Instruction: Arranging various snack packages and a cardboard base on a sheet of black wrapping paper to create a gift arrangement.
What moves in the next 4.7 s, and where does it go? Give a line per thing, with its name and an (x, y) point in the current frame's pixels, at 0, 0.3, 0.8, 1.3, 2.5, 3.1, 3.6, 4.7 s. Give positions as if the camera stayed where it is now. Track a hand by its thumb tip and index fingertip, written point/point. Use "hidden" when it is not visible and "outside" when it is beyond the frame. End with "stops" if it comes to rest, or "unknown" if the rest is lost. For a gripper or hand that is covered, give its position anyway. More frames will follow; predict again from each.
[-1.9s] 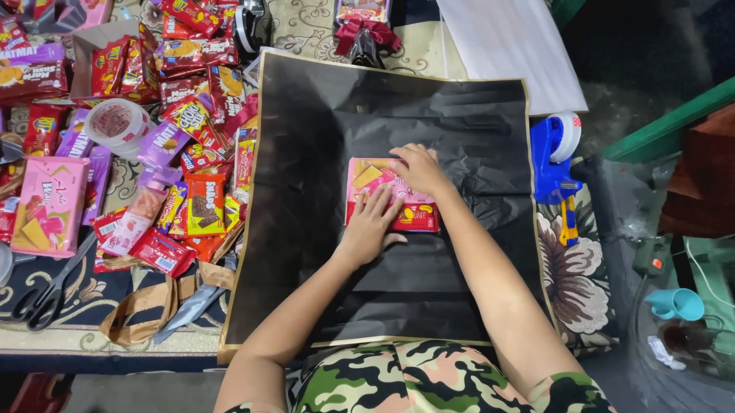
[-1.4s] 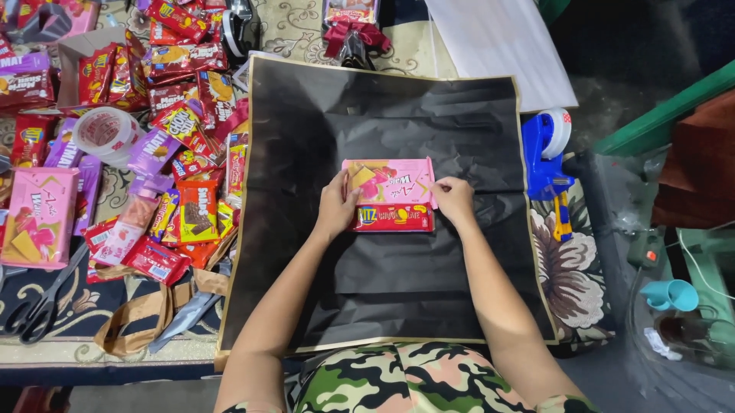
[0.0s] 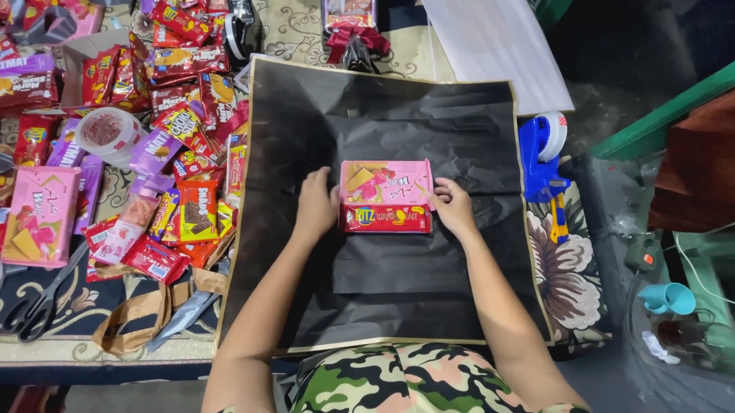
orange and yellow Snaps pack: (197, 210) (197, 210) (197, 210) (197, 210) (197, 210) (197, 210) (196, 208) (249, 123)
left hand: (337, 187)/(329, 169) (352, 190)/(339, 174) (350, 191)/(342, 177) (354, 195)/(343, 178) (357, 180)/(354, 169) (289, 173)/(282, 159) (171, 229)/(158, 223) (155, 233)/(147, 228)
right hand: (426, 195)/(436, 182) (425, 198)/(434, 184) (425, 199)/(433, 185) (411, 219)/(436, 180) (362, 210)/(378, 216) (211, 315)/(182, 274) (209, 209)/(199, 202) (244, 132)/(244, 104)

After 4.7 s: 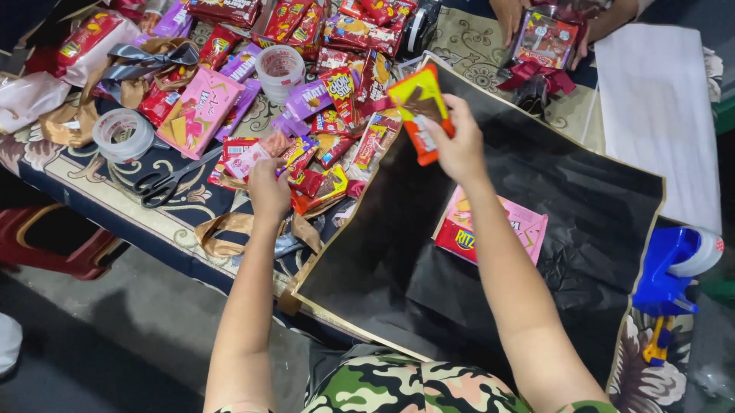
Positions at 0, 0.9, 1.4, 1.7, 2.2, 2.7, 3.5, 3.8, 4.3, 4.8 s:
orange and yellow Snaps pack: (421, 114) (407, 150) (300, 168) (302, 160) (303, 162) (311, 155) (308, 167) (307, 171) (470, 152) (524, 212)
long red Ritz pack: hidden hidden hidden hidden hidden hidden (308, 209) (299, 209) (317, 184) (317, 184)
left hand: (289, 171)/(285, 163) (294, 170)/(293, 165) (303, 189)/(294, 185) (294, 180)/(276, 183) (314, 189)/(288, 177) (259, 181)/(257, 179) (311, 184)/(305, 177) (300, 184)/(292, 171) (381, 182)/(386, 170) (483, 249)/(496, 235)
right hand: (425, 121)/(438, 97) (389, 176)/(411, 132) (291, 192)/(310, 162) (287, 183)/(313, 155) (307, 175)/(316, 163) (305, 187)/(317, 144) (315, 192)/(311, 150) (322, 190)/(307, 153) (468, 178)/(479, 134) (518, 232)/(546, 191)

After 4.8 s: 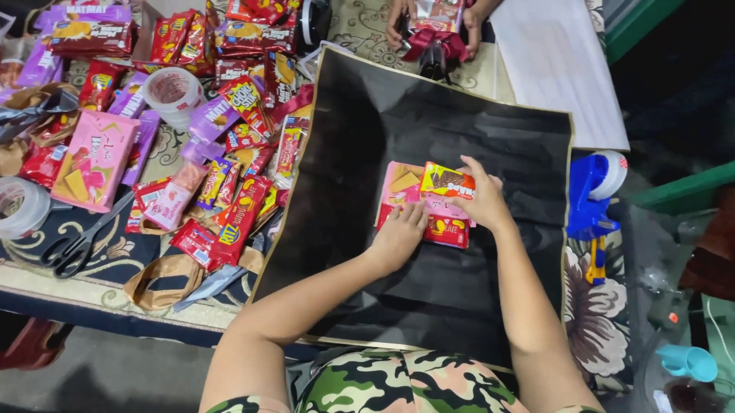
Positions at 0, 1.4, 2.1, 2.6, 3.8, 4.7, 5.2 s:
dark red Marie Susu pack: (280, 78) (280, 78) (280, 78) (271, 77) (220, 129) (274, 174) (354, 206)
red and yellow Choki Stix pack: (248, 106) (248, 106) (248, 106) (238, 99) (203, 125) (230, 151) (334, 175)
left hand: (419, 229)/(427, 212) (426, 242)/(427, 210) (239, 139)/(237, 134) (243, 121)/(241, 108) (194, 118)/(210, 130) (244, 181)/(234, 173) (351, 213)/(344, 204)
right hand: (449, 203)/(463, 158) (448, 206)/(449, 168) (282, 129)/(271, 115) (264, 115)/(249, 108) (227, 173)/(198, 156) (284, 178)/(298, 142) (366, 197)/(362, 184)

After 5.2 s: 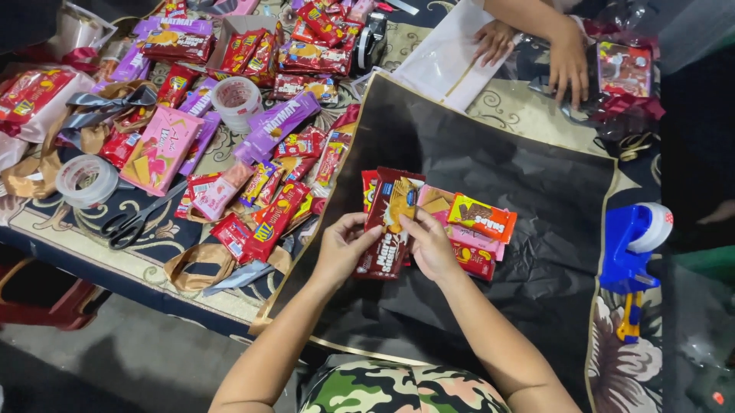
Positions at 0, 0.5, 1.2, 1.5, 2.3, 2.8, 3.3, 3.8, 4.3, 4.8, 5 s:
orange and yellow Snaps pack: (482, 218) (482, 218) (482, 218) (482, 218) (482, 218) (481, 216) (482, 216) (482, 215) (499, 218) stops
dark red Marie Susu pack: (388, 224) (423, 266) (427, 295) (427, 295) (427, 295) (427, 295) (427, 295) (427, 295) (427, 295) (420, 299) (433, 304)
red and yellow Choki Stix pack: (372, 192) (475, 215) (450, 250) (461, 228) (438, 216) (440, 211) (443, 211) (442, 212) (441, 219) stops
left hand: (385, 229)/(379, 220) (411, 262)/(410, 258) (457, 253)/(444, 199) (448, 233)/(447, 224) (444, 245)/(437, 210) (455, 250)/(453, 220) (457, 261)/(453, 219) (455, 260)/(451, 219) (428, 212)/(423, 198) (439, 255)/(435, 214) (432, 243)/(426, 208)
right hand: (401, 217)/(399, 204) (475, 234)/(480, 212) (461, 243)/(452, 237) (481, 209)/(508, 184) (449, 212)/(463, 195) (477, 230)/(482, 197) (479, 232)/(487, 198) (475, 231)/(477, 203) (448, 271)/(446, 250) (426, 319)/(414, 280) (441, 325)/(429, 286)

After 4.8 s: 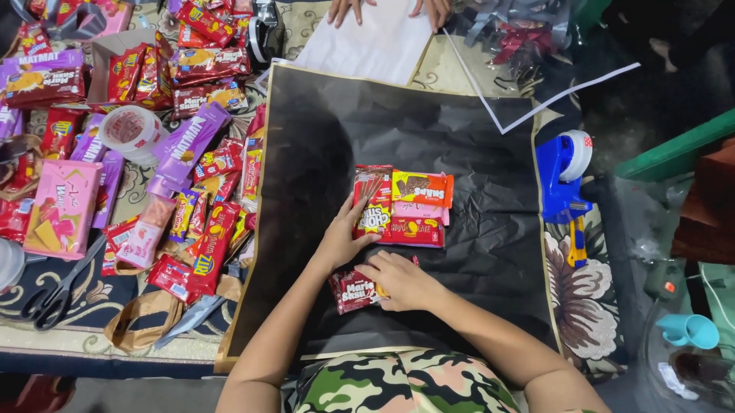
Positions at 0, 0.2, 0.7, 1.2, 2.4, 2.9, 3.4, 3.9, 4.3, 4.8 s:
orange and yellow Snaps pack: (423, 188) (423, 188) (423, 188) (423, 188) (424, 186) (427, 185) (421, 185) (395, 194) stops
dark red Marie Susu pack: (373, 287) (385, 289) (374, 198) (372, 201) (374, 192) (373, 191) (367, 199) stops
small red biscuit pack: (218, 161) (218, 161) (218, 161) (218, 161) (218, 161) (218, 161) (218, 161) (218, 161) (218, 161) (218, 142)
left hand: (379, 239)/(366, 199) (368, 230)/(355, 196) (367, 205)/(362, 197) (362, 206)/(356, 198) (400, 204)/(389, 173) (403, 205)/(390, 172) (396, 194)/(374, 158) (204, 213)/(193, 202) (206, 176)/(207, 150) (218, 162)/(198, 128)
right hand: (383, 305)/(362, 270) (395, 308)/(377, 273) (380, 199)/(395, 175) (380, 197)/(394, 179) (424, 204)/(426, 171) (435, 207)/(441, 162) (429, 203)/(435, 155) (280, 198)/(268, 181) (234, 176)/(224, 166) (242, 153)/(230, 135)

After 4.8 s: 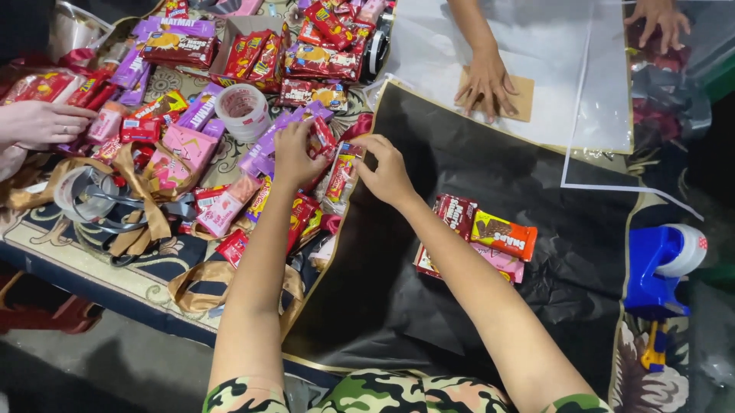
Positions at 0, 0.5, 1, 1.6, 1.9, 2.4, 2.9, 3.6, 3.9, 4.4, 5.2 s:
small red biscuit pack: (323, 140) (453, 158) (515, 229) (506, 231) (503, 229) (515, 230) stops
small pink strawberry snack pack: (227, 206) (227, 206) (227, 206) (227, 206) (227, 206) (213, 210) (310, 180) (487, 229) (511, 250) (532, 248) (532, 262)
left hand: (320, 160)/(313, 124) (437, 145)/(429, 143) (495, 222)/(486, 211) (473, 232)/(469, 211) (457, 225)/(447, 197) (244, 187)/(237, 176) (301, 206)/(302, 175) (499, 211)/(490, 208) (541, 228)/(538, 217) (540, 236)/(534, 251) (537, 255)/(542, 211)
right hand: (354, 160)/(350, 141) (466, 173)/(472, 148) (515, 251)/(529, 217) (503, 249)/(517, 216) (497, 245)/(515, 203) (359, 227)/(356, 206) (346, 216)/(364, 167) (500, 271)/(512, 239) (515, 250)/(521, 239) (544, 246)/(543, 247) (541, 278)/(552, 254)

